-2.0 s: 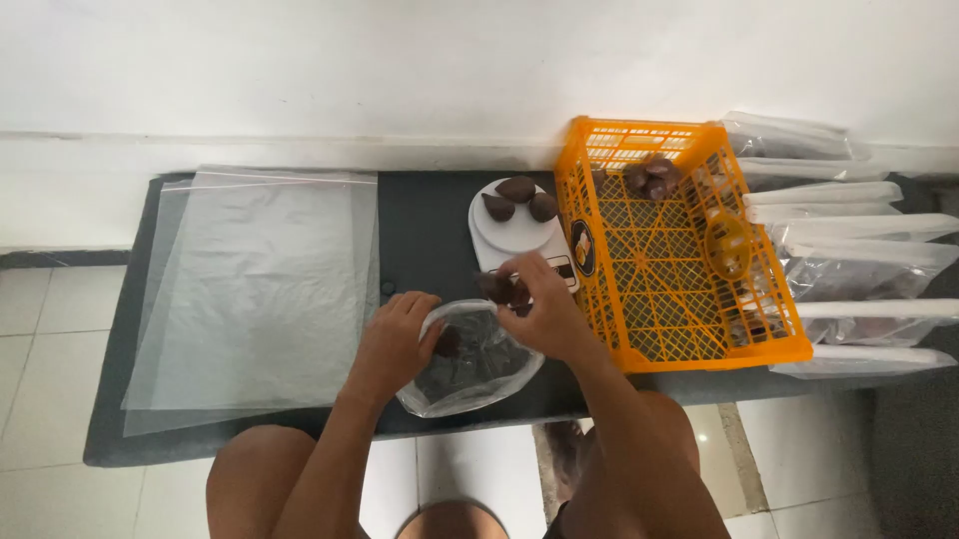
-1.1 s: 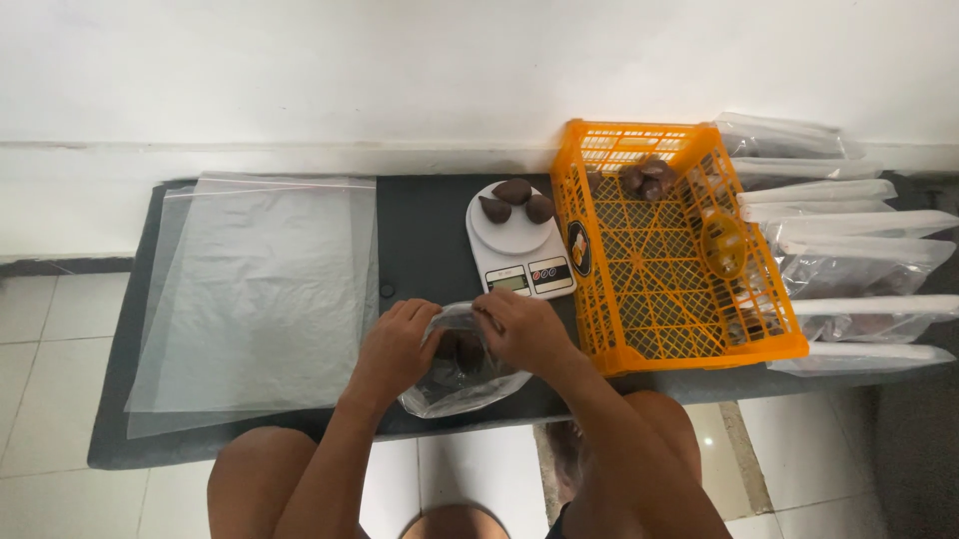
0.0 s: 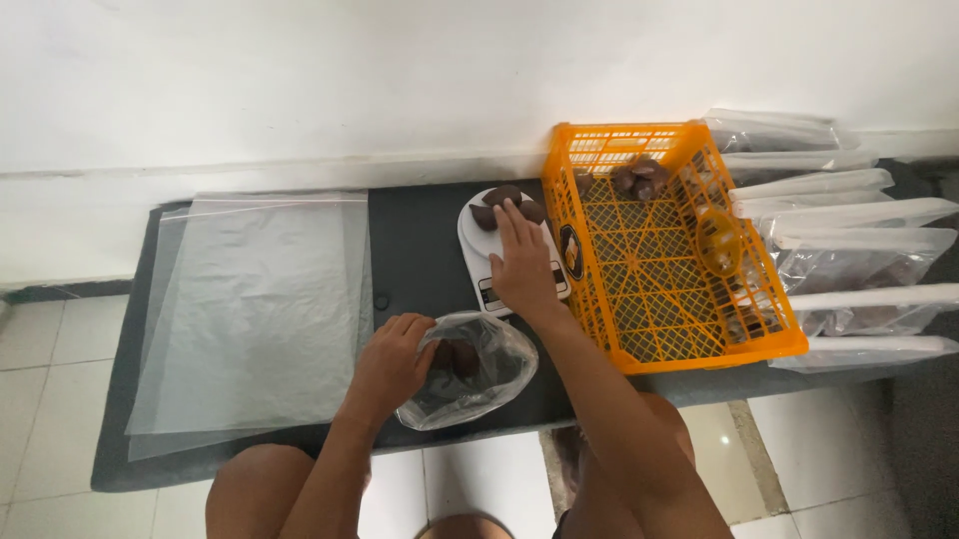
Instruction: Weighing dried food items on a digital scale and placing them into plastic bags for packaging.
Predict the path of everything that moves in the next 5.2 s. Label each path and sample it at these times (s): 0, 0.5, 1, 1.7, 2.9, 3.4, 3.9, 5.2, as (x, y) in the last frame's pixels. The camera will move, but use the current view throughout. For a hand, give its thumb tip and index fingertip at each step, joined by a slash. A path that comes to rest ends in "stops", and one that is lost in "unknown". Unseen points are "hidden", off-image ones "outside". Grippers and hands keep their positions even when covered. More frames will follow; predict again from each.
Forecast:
dark brown teardrop fruit: (484, 217) (492, 217) (480, 256) (489, 349) (484, 339) stops
dark brown teardrop fruit: (532, 213) (532, 213) (532, 213) (532, 213) (530, 208) (490, 265) (459, 358) (446, 386)
right hand: (496, 257)/(496, 208) (486, 257)/(484, 227) (480, 267)/(481, 236) (492, 365)/(490, 344) (505, 250)/(520, 203) (487, 245)/(485, 252) (469, 368)/(448, 341) (490, 239)/(500, 197)

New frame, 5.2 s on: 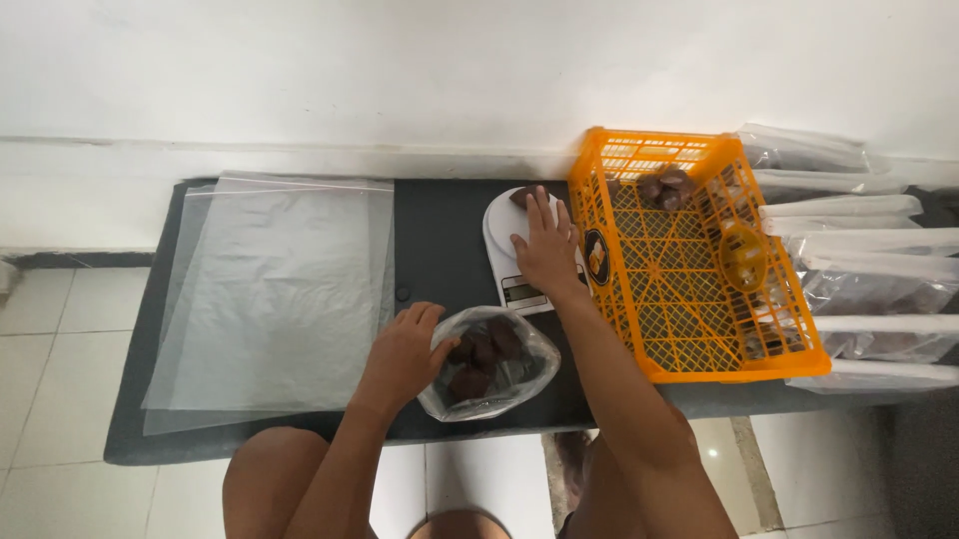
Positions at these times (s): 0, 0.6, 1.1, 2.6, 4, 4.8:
clear plastic zip bag: (487, 364) (486, 361) (488, 364) (486, 359) (493, 347) (484, 338)
dark brown teardrop fruit: (524, 198) (532, 230) (531, 306) hidden hidden hidden
left hand: (455, 339)/(443, 313) (450, 343)/(439, 316) (451, 342)/(442, 318) (437, 334)/(421, 361) (405, 335)/(406, 343) (382, 338)/(385, 332)
right hand: (515, 239)/(529, 198) (524, 233)/(521, 228) (528, 327)/(509, 284) (544, 353)/(548, 344) (576, 326)/(574, 324) (588, 314)/(580, 298)

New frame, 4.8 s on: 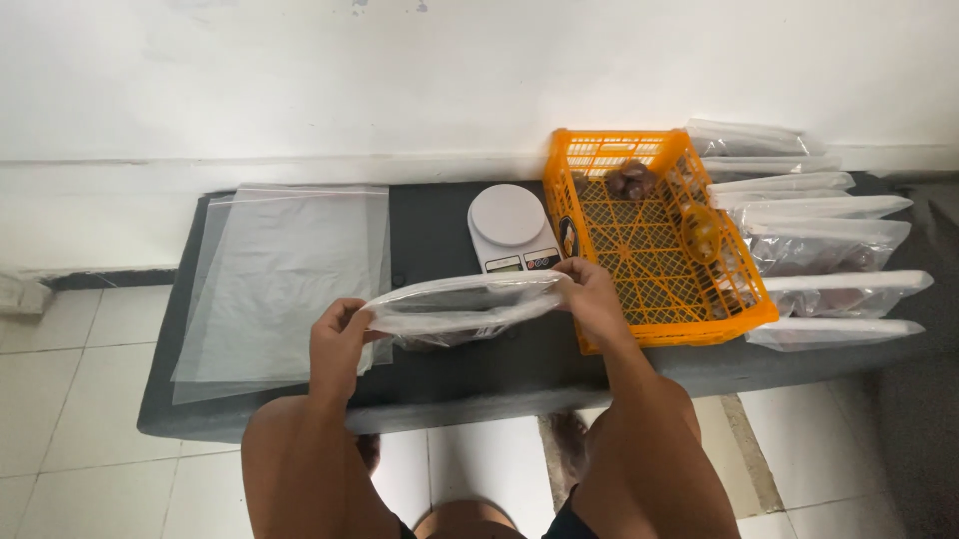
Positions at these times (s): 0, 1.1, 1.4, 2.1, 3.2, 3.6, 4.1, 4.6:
clear plastic zip bag: (462, 310) (470, 307) (464, 317) (484, 324) (427, 240) (396, 231) (391, 236) (405, 236)
left hand: (371, 311)/(374, 307) (382, 315)/(381, 308) (381, 316)/(376, 330) (402, 359)/(404, 348) (310, 199)/(307, 182) (315, 262)/(305, 239) (298, 273)/(300, 252) (322, 263)/(322, 248)
right hand: (553, 284)/(546, 273) (565, 269)/(564, 260) (571, 280)/(560, 272) (575, 271)/(574, 264) (547, 174)/(545, 160) (477, 246)/(481, 215) (485, 259)/(474, 235) (492, 242)/(494, 235)

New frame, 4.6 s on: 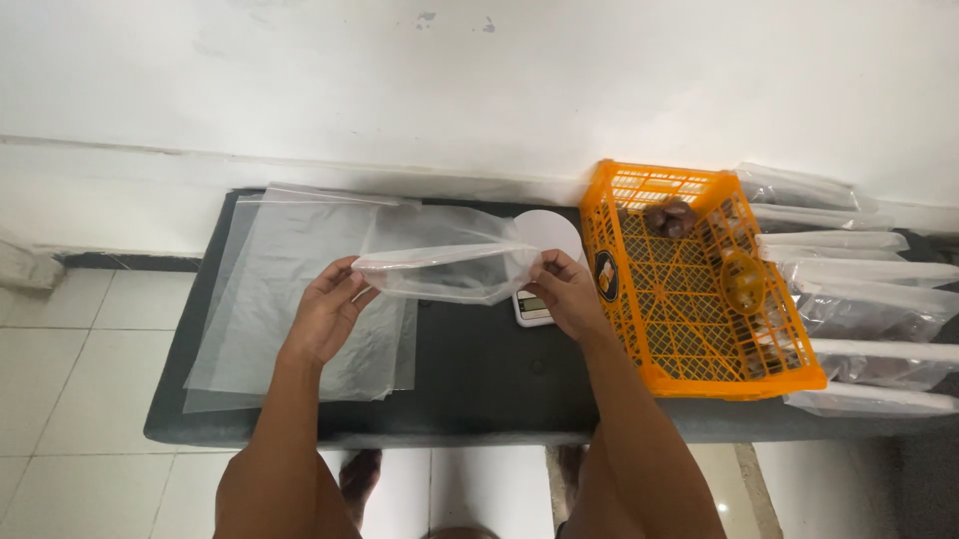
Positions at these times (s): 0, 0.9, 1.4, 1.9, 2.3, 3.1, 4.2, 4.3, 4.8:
clear plastic zip bag: (445, 256) (451, 274) (445, 283) (447, 285) (455, 276) (460, 293) (443, 322) stops
left hand: (358, 277)/(360, 261) (367, 304)/(368, 296) (390, 320)/(386, 305) (385, 323)/(383, 308) (350, 315)/(355, 303) (382, 355)/(379, 338) (378, 366)/(377, 341) (406, 347)/(392, 308) (433, 314)/(415, 279)
right hand: (533, 271)/(536, 263) (538, 302)/(537, 289) (512, 330)/(507, 312) (506, 326)/(508, 312) (572, 284)/(567, 279) (547, 318)/(552, 305) (525, 369)/(522, 342) (506, 353)/(506, 307) (446, 322)/(452, 280)

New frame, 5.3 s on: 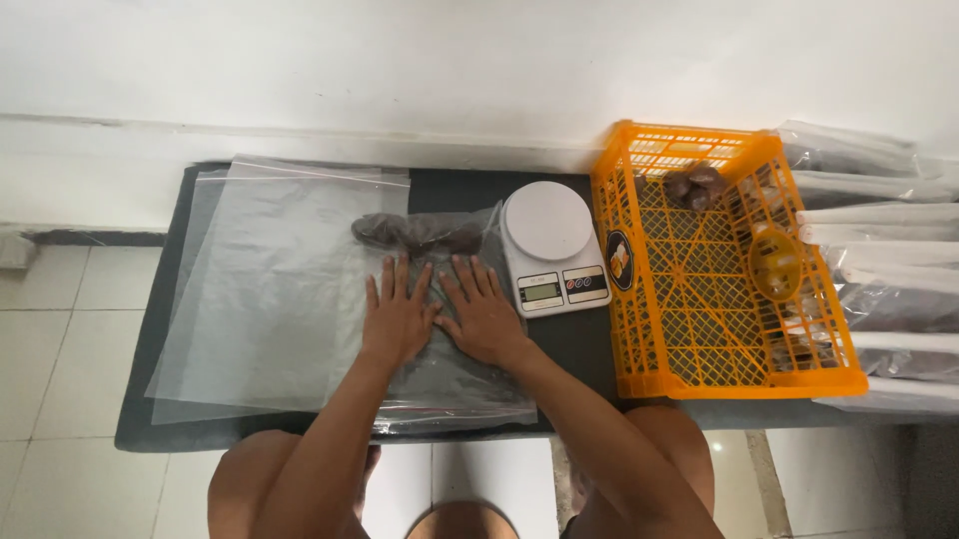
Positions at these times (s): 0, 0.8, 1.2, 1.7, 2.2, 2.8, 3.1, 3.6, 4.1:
left hand: (439, 305)/(429, 266) (441, 362)/(410, 316) (423, 425)/(436, 368) (366, 428)/(386, 400) (361, 401)/(373, 388) (339, 408)/(344, 401) (344, 420)/(348, 413) (347, 431)/(352, 402) (334, 440)/(344, 417)
right hand: (436, 318)/(440, 275) (450, 402)/(451, 343) (482, 431)/(483, 400) (518, 420)/(516, 408) (529, 400)/(525, 397) (532, 397)/(529, 395) (527, 414)/(530, 413) (529, 416)/(535, 413) (522, 442)/(519, 432)

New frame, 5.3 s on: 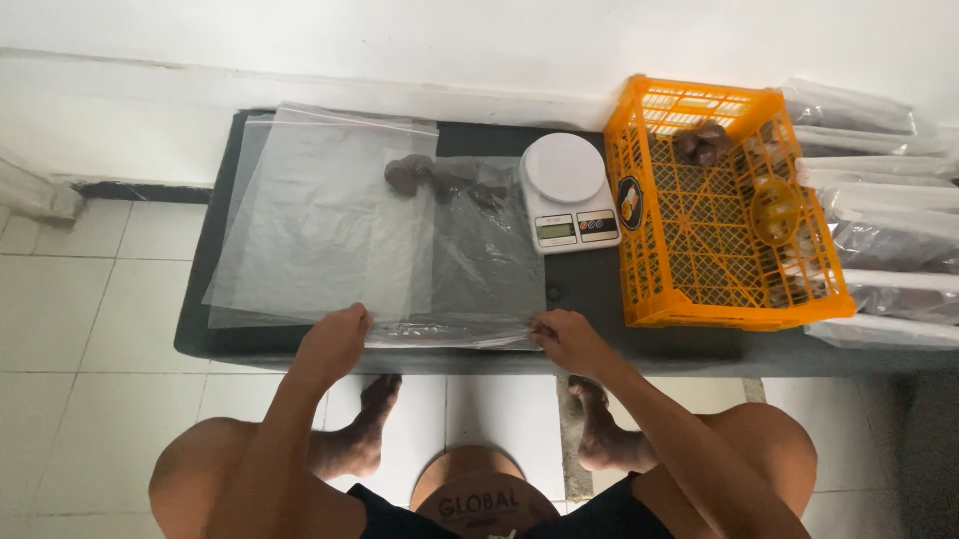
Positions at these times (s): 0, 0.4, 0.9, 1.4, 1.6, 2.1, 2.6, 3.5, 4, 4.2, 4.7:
clear plastic zip bag: (457, 255) (455, 254) (452, 252) (451, 256) (449, 256) (451, 252) (455, 248) (456, 239) stops
left hand: (365, 321)/(361, 325) (376, 328)/(380, 315) (403, 351)/(417, 337) (396, 362)/(406, 346) (398, 364)/(406, 354) (394, 348)/(395, 338) (389, 324)/(393, 318) (375, 311)/(381, 297) (372, 315)/(376, 308) (368, 306)/(371, 301) (382, 293)/(382, 285)
right hand: (533, 340)/(532, 334) (533, 335)/(532, 322) (519, 351)/(507, 336) (517, 356)/(513, 354) (514, 359)/(511, 359) (519, 342)/(511, 337) (521, 334)/(518, 322) (536, 308)/(529, 308) (547, 315)/(539, 309) (545, 303)/(547, 307) (536, 293)/(536, 294)

